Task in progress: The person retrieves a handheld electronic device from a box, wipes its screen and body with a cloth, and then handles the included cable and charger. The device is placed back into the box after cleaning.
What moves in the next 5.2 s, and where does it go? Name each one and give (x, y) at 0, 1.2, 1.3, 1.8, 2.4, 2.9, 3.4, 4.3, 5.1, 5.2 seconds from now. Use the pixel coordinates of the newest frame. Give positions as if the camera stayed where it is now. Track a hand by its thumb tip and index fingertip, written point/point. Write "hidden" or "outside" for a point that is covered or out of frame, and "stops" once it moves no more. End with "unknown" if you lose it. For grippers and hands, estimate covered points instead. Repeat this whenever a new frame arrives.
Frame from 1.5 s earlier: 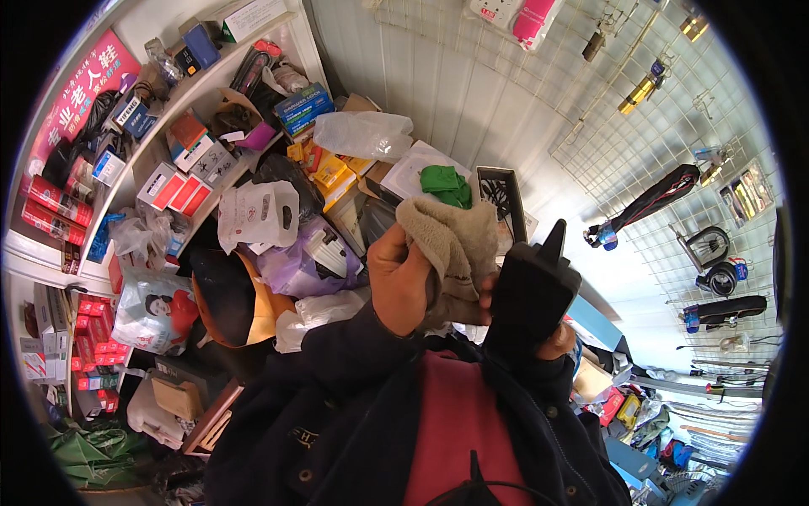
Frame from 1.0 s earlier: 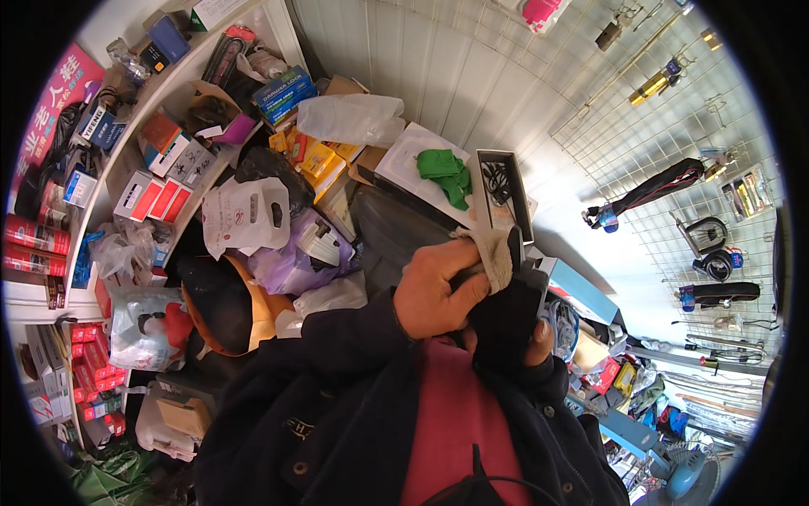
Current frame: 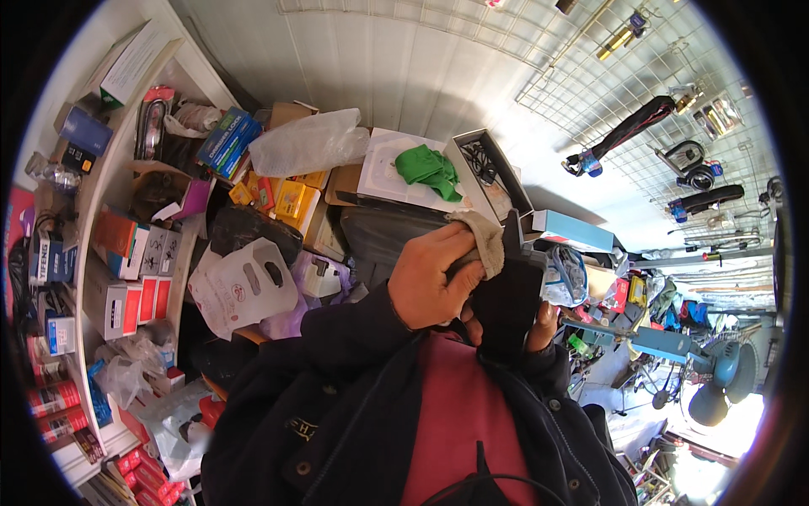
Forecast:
black and orange handheld device: (511, 291) (459, 294) (455, 297) (444, 292) (449, 294) (445, 287) (443, 287) (455, 283) (446, 278) (444, 277)
beige wiping cloth: (483, 240) (421, 257) (427, 252) (419, 226) (431, 218) (423, 209) (407, 211) (405, 219) (418, 215) (415, 212)
left hand: (482, 266)/(491, 241) (427, 257)/(445, 219) (428, 259)/(447, 217) (402, 227)/(430, 205) (398, 222)/(428, 205) (413, 214)/(423, 191) (410, 212)/(418, 204) (403, 204)/(414, 200) (407, 220)/(418, 207) (391, 214)/(408, 201)
right hand: (559, 309)/(480, 281) (455, 324)/(437, 296) (454, 330)/(434, 301) (487, 283)/(426, 313) (495, 288)/(433, 316) (488, 290)/(437, 298) (475, 297)/(441, 296) (493, 285)/(444, 295) (468, 304)/(449, 293) (467, 308)/(448, 293)

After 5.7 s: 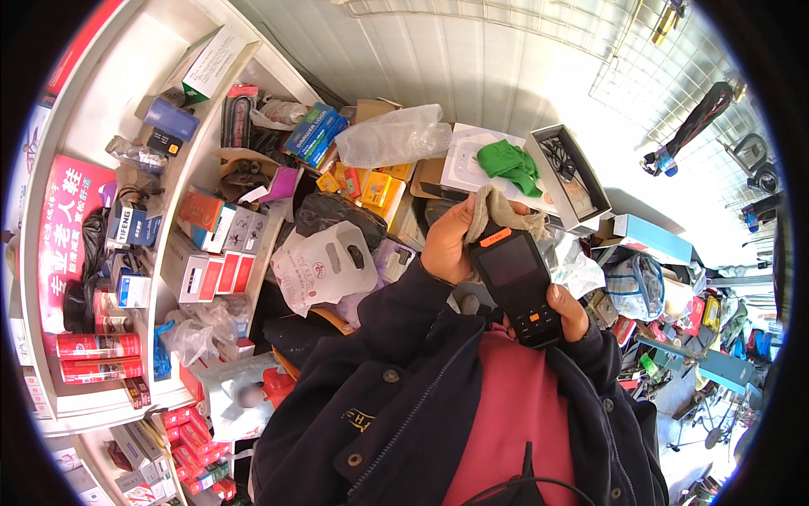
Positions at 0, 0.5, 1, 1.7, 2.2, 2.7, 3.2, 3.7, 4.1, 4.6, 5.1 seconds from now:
black and orange handheld device: (518, 283) (528, 273) (551, 252) (592, 227) (627, 245) (610, 239) (621, 243) (627, 236) (618, 237) (630, 237) (642, 237)
beige wiping cloth: (499, 213) (473, 193) (519, 196) (555, 241) (537, 276) (548, 304) (547, 296) (550, 264) (546, 260) (550, 269) (561, 257)
left hand: (468, 193)/(510, 195) (457, 182)/(473, 163) (521, 208)/(528, 181) (560, 258)/(562, 222) (535, 253)/(557, 243) (536, 255)/(574, 259) (551, 271)/(567, 263) (563, 267)/(560, 236) (558, 260)/(555, 244) (565, 262)/(565, 235) (571, 252)/(573, 223)
right hand: (556, 283)/(511, 296) (569, 263)/(512, 282) (587, 247)/(535, 247) (615, 235)/(592, 213) (662, 248)/(633, 188) (647, 231)/(618, 186) (657, 234)/(618, 193) (658, 230)/(630, 199) (641, 232)/(600, 203) (658, 237)/(618, 203) (665, 248)/(638, 193)

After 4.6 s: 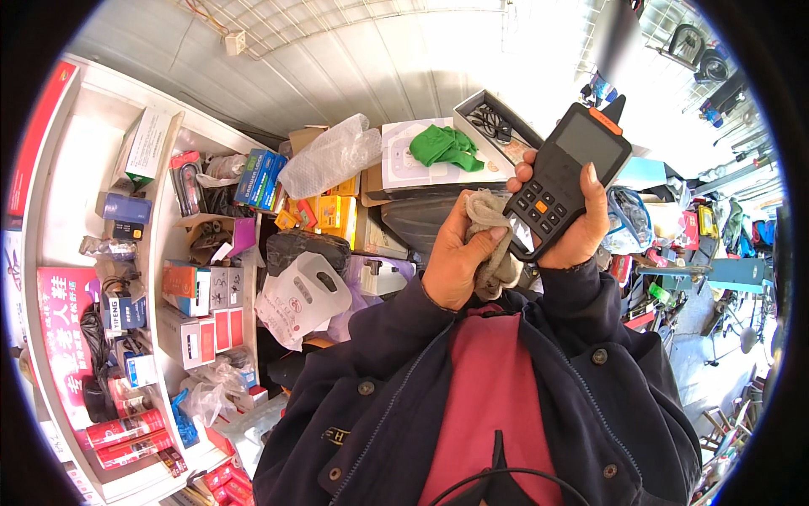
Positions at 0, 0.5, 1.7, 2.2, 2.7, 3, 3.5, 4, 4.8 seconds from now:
black and orange handheld device: (565, 180) (575, 175) (568, 181) (554, 174) (557, 174) (565, 180) (567, 191) (555, 190) (514, 191)
beige wiping cloth: (492, 240) (498, 225) (460, 217) (505, 245) (507, 241) (510, 248) (452, 235) (467, 267) (451, 225)
left hand: (504, 228)/(497, 202) (506, 217)/(501, 186) (465, 209)/(459, 179) (522, 303)/(540, 264) (542, 306)/(569, 265) (526, 313)/(559, 274) (385, 221)/(425, 177) (435, 271)/(466, 209) (388, 208)/(422, 153)
right hand: (596, 168)/(542, 149) (604, 177)/(558, 130) (597, 167)/(554, 147) (596, 154)/(541, 143) (594, 154)/(536, 154) (612, 161)/(553, 149) (622, 170)/(546, 140) (610, 174)/(537, 148) (539, 172)/(508, 167)

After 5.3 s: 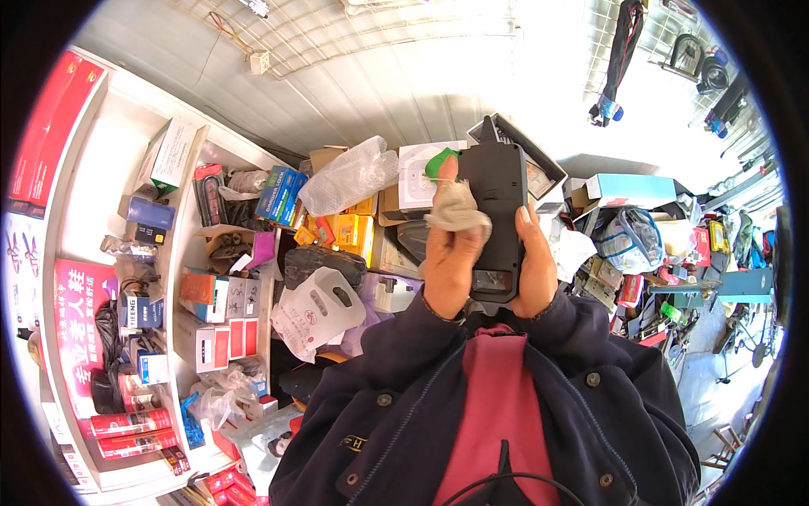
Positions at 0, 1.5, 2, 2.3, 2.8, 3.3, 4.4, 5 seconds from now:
black and orange handheld device: (494, 218) (430, 210) (437, 219) (459, 205) (493, 192) (532, 189) (441, 158) (412, 178)
beige wiping cloth: (456, 211) (390, 202) (397, 209) (425, 236) (449, 221) (483, 240) (358, 210) (363, 199)
left hand: (473, 224)/(450, 168) (387, 195)/(416, 177) (379, 210)/(408, 184) (388, 217)/(417, 192) (415, 206)/(440, 183) (413, 231)/(438, 209) (298, 195)/(317, 181) (305, 183)/(328, 174)
right hand: (521, 210)/(499, 189) (435, 249)/(450, 191) (442, 258)/(448, 201) (454, 246)/(462, 193) (486, 241)/(487, 188) (526, 218)/(536, 186) (452, 188)/(458, 152) (417, 211)/(427, 172)

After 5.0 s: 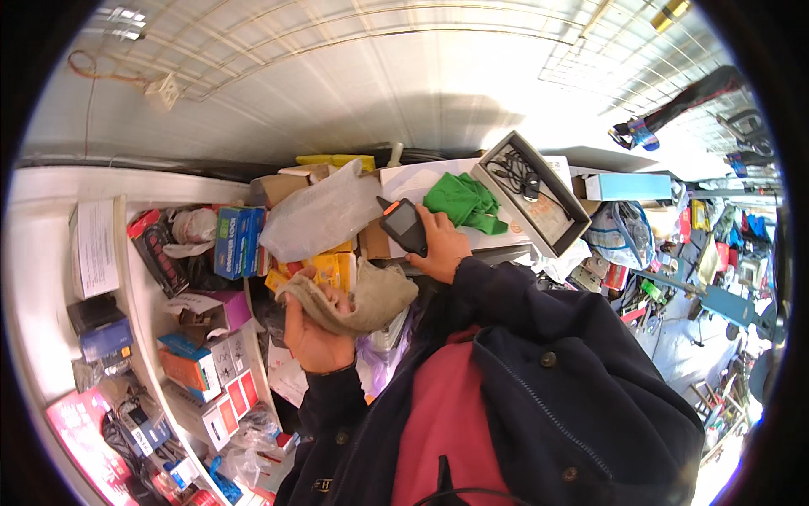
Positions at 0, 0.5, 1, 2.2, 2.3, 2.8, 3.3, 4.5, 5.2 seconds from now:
black and orange handheld device: (408, 229) (428, 231) stops
beige wiping cloth: (363, 301) (382, 305) (446, 305) (506, 275) (509, 257) (536, 199) (524, 221) (505, 280) (501, 267)
open black-lined cardboard box: (531, 194) (531, 194) (519, 191) (509, 216) (509, 216) (511, 231) (513, 232) (528, 218) (533, 215)
black cable with charger: (517, 175) (517, 175) (517, 175) (517, 175) (517, 175) (517, 175) (517, 175) (534, 197) (546, 210)
left hand: (281, 293)/(306, 266) (310, 289)/(338, 268) (382, 284)/(406, 265) (493, 241)/(498, 238) (475, 208)/(483, 197) (522, 220)/(532, 188) (515, 234)/(517, 221) (507, 255)/(506, 249) (526, 238)/(514, 236)
right hand: (413, 257)/(421, 205) (465, 230)/(464, 204) (567, 208)/(564, 201) (542, 262)/(535, 248) (542, 260)/(537, 247) (540, 259)/(534, 247) (546, 257)/(535, 247) (529, 206)/(535, 181) (546, 189)/(555, 187)

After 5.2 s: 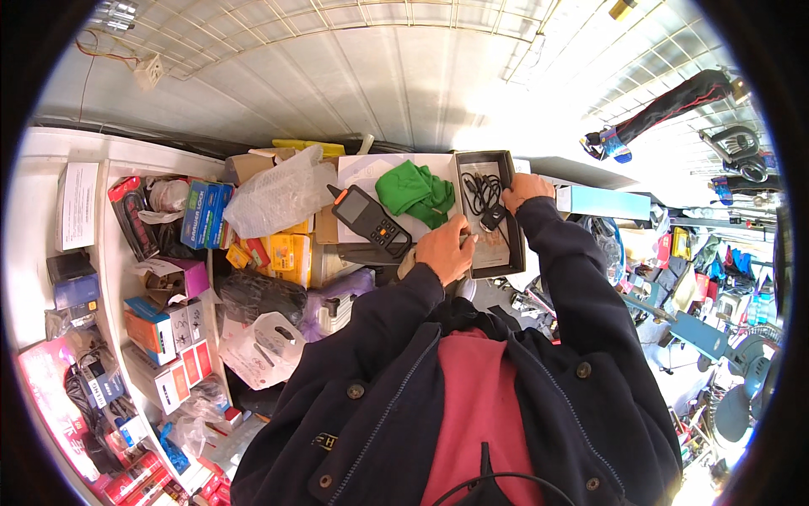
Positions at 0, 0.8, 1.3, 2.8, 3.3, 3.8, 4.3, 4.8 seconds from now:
open black-lined cardboard box: (488, 215) (487, 226) (488, 230) (493, 235) (496, 241) (497, 244) (494, 243) (486, 243)
black cable with charger: (484, 197) (484, 197) (484, 197) (470, 200) (479, 205) (485, 207) (490, 226) (490, 226)
left hand: (475, 236)/(463, 233) (454, 183)/(455, 160) (455, 181)/(458, 161) (461, 185)/(467, 168) (463, 180)/(471, 174) (467, 184)/(471, 178) (471, 201)/(475, 182) (466, 212)/(474, 181)
right hand: (507, 191)/(517, 191) (508, 204)/(516, 203) (510, 208)/(521, 208) (467, 203)/(477, 209) (470, 210)/(479, 217) (478, 214)/(482, 216) (508, 213)/(520, 199) (512, 208)/(521, 208)

